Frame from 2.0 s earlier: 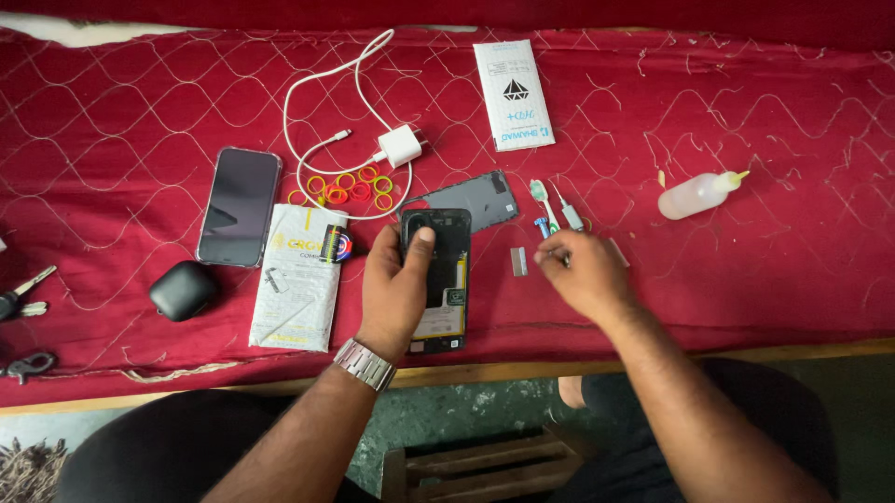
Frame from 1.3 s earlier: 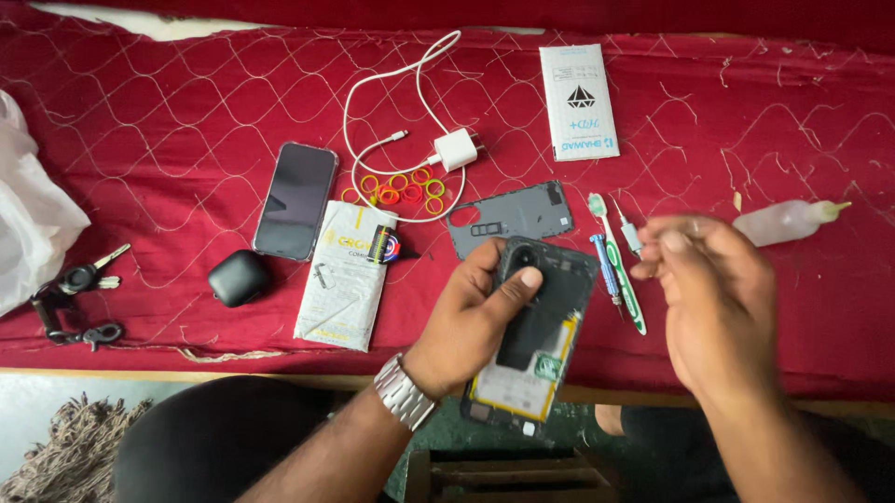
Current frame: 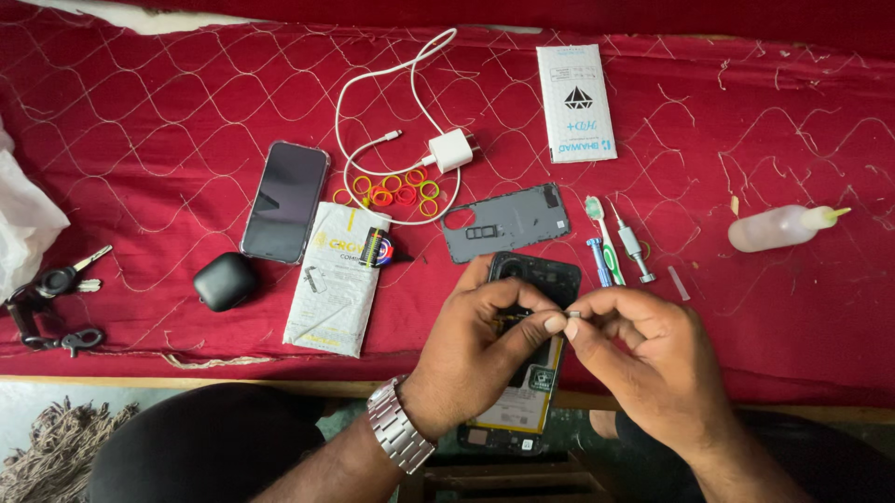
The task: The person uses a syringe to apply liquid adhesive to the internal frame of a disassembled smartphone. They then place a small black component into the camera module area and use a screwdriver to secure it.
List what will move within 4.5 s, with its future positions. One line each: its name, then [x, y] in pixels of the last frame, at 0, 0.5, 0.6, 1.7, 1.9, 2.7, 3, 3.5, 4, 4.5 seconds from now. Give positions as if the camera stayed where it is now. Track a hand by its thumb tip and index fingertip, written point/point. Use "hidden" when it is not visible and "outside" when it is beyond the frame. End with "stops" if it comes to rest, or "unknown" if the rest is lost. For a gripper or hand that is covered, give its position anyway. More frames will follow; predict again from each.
opened black smartphone with exposed battery: [520, 355] [516, 347] [505, 341] [486, 314] stops
small metal razor blade: [565, 314] [559, 296] [575, 287] [541, 291] [545, 299] [547, 301] [543, 294] [549, 313] hidden hidden
left hand: [557, 327]/[557, 316] [547, 308]/[542, 309] [538, 304]/[529, 294] [528, 307]/[525, 306] [538, 309]/[534, 304] [535, 314]/[538, 307] [532, 309]/[524, 291] [533, 325]/[542, 314] [526, 337]/[549, 314] [521, 298]/[520, 294]
right hand: [571, 328]/[565, 316] [576, 304]/[568, 303] [593, 280]/[586, 281] [538, 310]/[538, 292] [531, 315]/[540, 298] [537, 317]/[540, 301] [549, 299]/[544, 289] [551, 312]/[561, 304] [548, 314]/[554, 316] [533, 304]/[530, 297]

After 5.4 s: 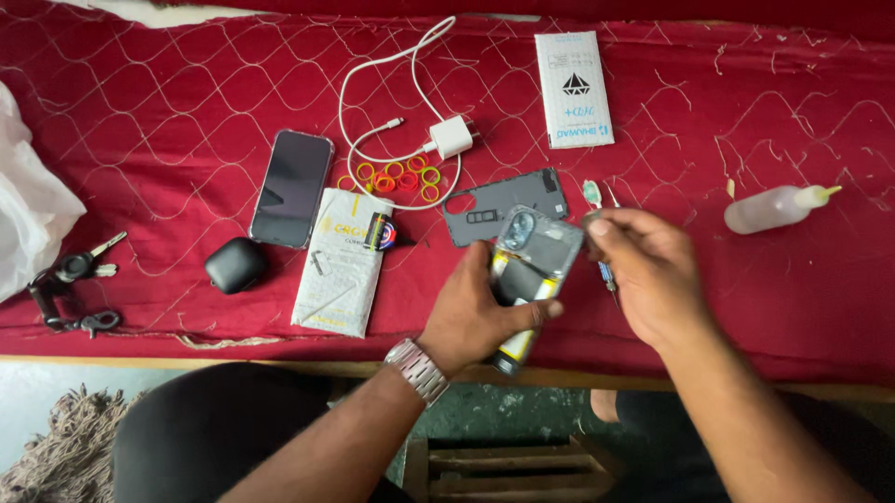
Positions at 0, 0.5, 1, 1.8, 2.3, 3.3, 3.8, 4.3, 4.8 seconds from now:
opened black smartphone with exposed battery: [523, 289] [560, 339] [553, 342] [549, 338] [547, 337] [539, 335] [550, 333] [539, 333] [538, 334]
small metal razor blade: [592, 224] [632, 253] [613, 258] [621, 254] [609, 261] [600, 255] [618, 258] [604, 260] [598, 267]
left hand: [555, 312]/[503, 263] [577, 356]/[582, 293] [571, 352]/[585, 291] [569, 347]/[582, 294] [567, 345]/[580, 292] [561, 341]/[576, 292] [565, 343]/[578, 294] [559, 339]/[573, 287] [548, 343]/[560, 295]
right hand: [600, 230]/[592, 220] [652, 266]/[645, 244] [627, 265]/[619, 248] [631, 255]/[643, 236] [623, 263]/[627, 245] [613, 261]/[600, 256] [635, 262]/[623, 249] [617, 265]/[610, 254] [612, 262]/[597, 261]

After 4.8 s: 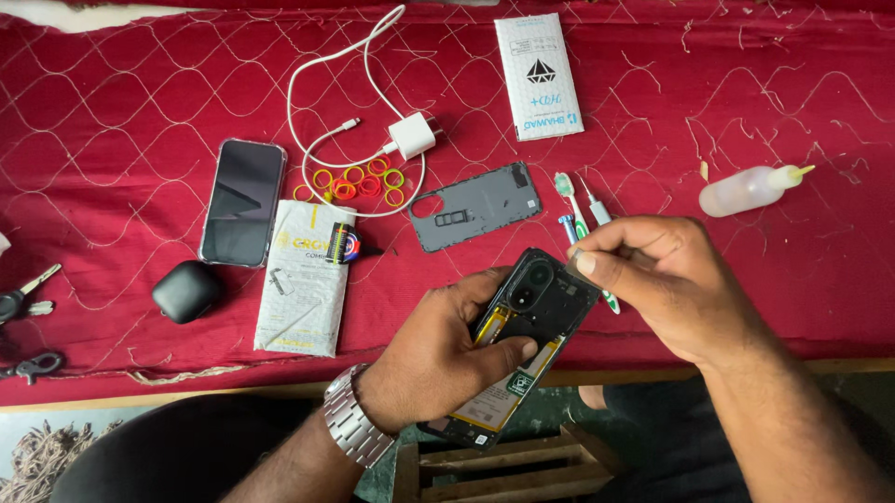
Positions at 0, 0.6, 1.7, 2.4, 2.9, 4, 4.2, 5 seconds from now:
opened black smartphone with exposed battery: [512, 348] [516, 353] [506, 334] [489, 303] [498, 345] [487, 349] stops
small metal razor blade: [573, 265] [574, 260] hidden [550, 251] stops
blue precision screwdriver: [572, 236] [572, 236] [572, 236] [586, 250] [675, 278] [633, 343] [630, 339] [628, 271]
left hand: [524, 355]/[535, 300] [537, 358]/[548, 312] [527, 332]/[533, 285] [503, 283]/[501, 248] [515, 296]/[523, 273] [532, 306]/[536, 288] stops
right hand: [587, 261]/[572, 260] [595, 255]/[580, 262] [588, 254]/[584, 238] [580, 260]/[592, 255] [652, 264]/[661, 244] [578, 311]/[610, 298] [575, 313]/[604, 301] [606, 271]/[610, 254]

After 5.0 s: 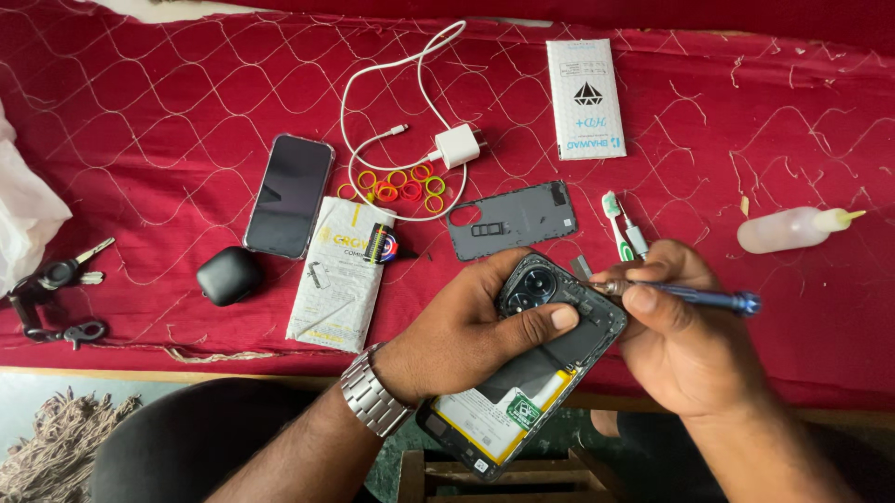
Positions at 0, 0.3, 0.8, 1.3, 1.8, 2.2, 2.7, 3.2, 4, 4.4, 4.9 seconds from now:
opened black smartphone with exposed battery: [522, 363] [522, 358] [518, 331] [520, 337] [510, 350] [516, 352] [518, 347] [512, 351] [508, 346] [516, 347] [514, 341]
blue precision screwdriver: [677, 295] [683, 276] [600, 336] [600, 340] [612, 343] [649, 352] [650, 273] [619, 312] [609, 334] [693, 359] [612, 316]
left hand: [567, 321]/[567, 304] [575, 314]/[565, 299] [547, 332]/[534, 287] [553, 333]/[544, 286] [552, 336]/[542, 290] [564, 338]/[555, 304] [564, 330]/[559, 296] [555, 345]/[539, 308] [551, 330]/[535, 295] [560, 323]/[550, 292] [549, 335]/[538, 288]
right hand: [642, 294]/[648, 277] [643, 275]/[640, 261] [566, 301]/[582, 293] [576, 295]/[592, 284] [573, 313]/[584, 303] [597, 312]/[609, 309] [619, 261]/[617, 253] [576, 317]/[574, 296] [577, 299]/[588, 287] [643, 296]/[649, 305] [578, 309]/[584, 290]

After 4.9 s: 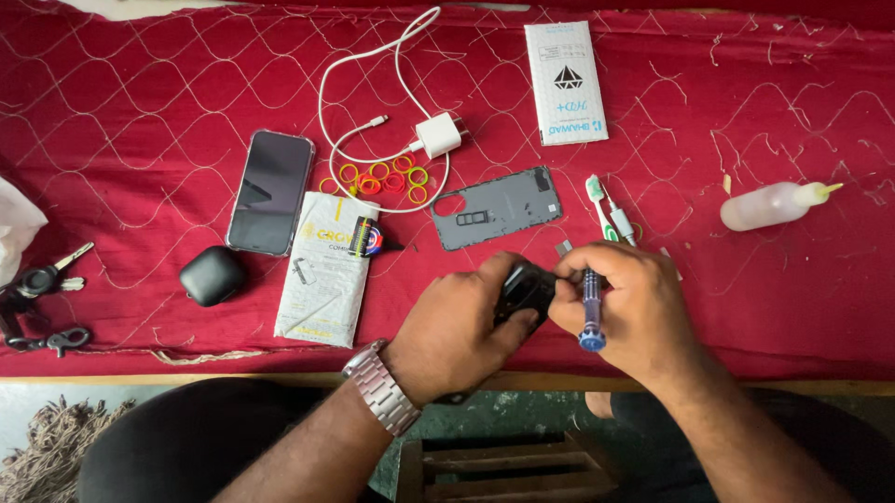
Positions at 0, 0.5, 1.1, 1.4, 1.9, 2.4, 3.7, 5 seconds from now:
opened black smartphone with exposed battery: [496, 328] [499, 329] [501, 330] [502, 327] [496, 321] [507, 306] [525, 316] [513, 314]
blue precision screwdriver: [592, 299] [598, 292] [601, 295] [603, 297] [671, 278] [602, 294] [651, 307] [596, 291]
left hand: [531, 320]/[518, 275] [530, 324]/[519, 286] [532, 325]/[524, 284] [531, 321]/[522, 281] [529, 285]/[523, 250] [535, 283]/[514, 244] [549, 300]/[526, 263] [539, 295]/[525, 258]
right hand: [559, 294]/[563, 275] [564, 302]/[561, 281] [565, 304]/[563, 287] [565, 300]/[564, 278] [613, 236]/[589, 248] [569, 256]/[583, 246] [589, 261]/[577, 243] [566, 258]/[581, 252]

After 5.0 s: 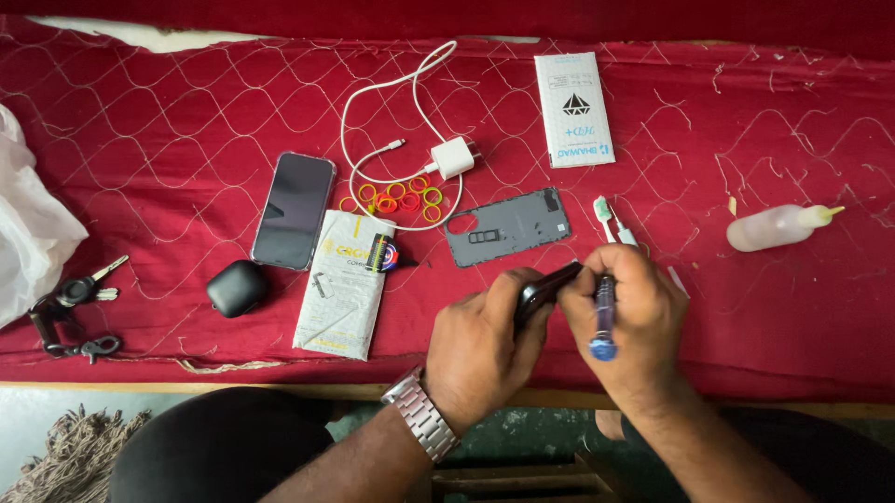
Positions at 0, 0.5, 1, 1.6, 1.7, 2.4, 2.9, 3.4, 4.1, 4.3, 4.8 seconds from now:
opened black smartphone with exposed battery: [524, 328] [526, 336] [495, 275] [548, 270] [533, 250] [510, 242] [499, 237] [500, 232] stops
blue precision screwdriver: [604, 307] [617, 336] [599, 312] [743, 290] [649, 333] [525, 410] [505, 418] [499, 411] [510, 414] stops
left hand: [549, 310]/[535, 275] [547, 302]/[522, 267] [460, 235]/[457, 211] [498, 255]/[573, 265] [482, 247]/[558, 245] [396, 219]/[538, 228] [379, 229]/[527, 210] stops
right hand: [575, 276]/[589, 269] [592, 283]/[604, 281] [558, 302]/[543, 314] [764, 249]/[711, 250] [646, 293]/[649, 274] [496, 385]/[514, 382] [483, 388]/[494, 388] [481, 376]/[494, 378] [480, 374]/[509, 384] [478, 371]/[506, 374] [481, 365]/[508, 383]

